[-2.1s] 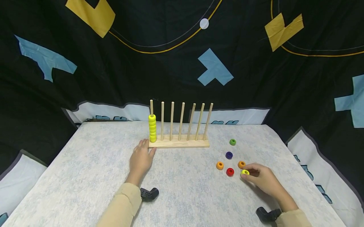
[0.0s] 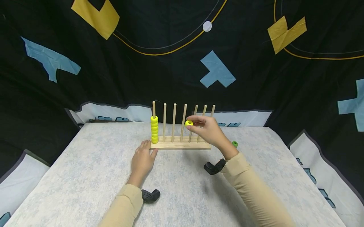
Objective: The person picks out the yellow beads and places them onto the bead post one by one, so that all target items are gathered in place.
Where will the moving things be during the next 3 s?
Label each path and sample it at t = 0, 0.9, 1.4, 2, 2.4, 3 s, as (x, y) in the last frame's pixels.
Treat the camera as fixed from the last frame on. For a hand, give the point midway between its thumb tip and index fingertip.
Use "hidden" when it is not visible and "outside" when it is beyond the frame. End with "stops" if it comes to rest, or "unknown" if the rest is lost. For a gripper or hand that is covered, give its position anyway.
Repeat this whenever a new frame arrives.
yellow bead: (189, 124) (179, 99) (167, 97) (155, 99) (153, 101) (154, 115)
right hand: (182, 124) (172, 99) (161, 97) (148, 99) stops

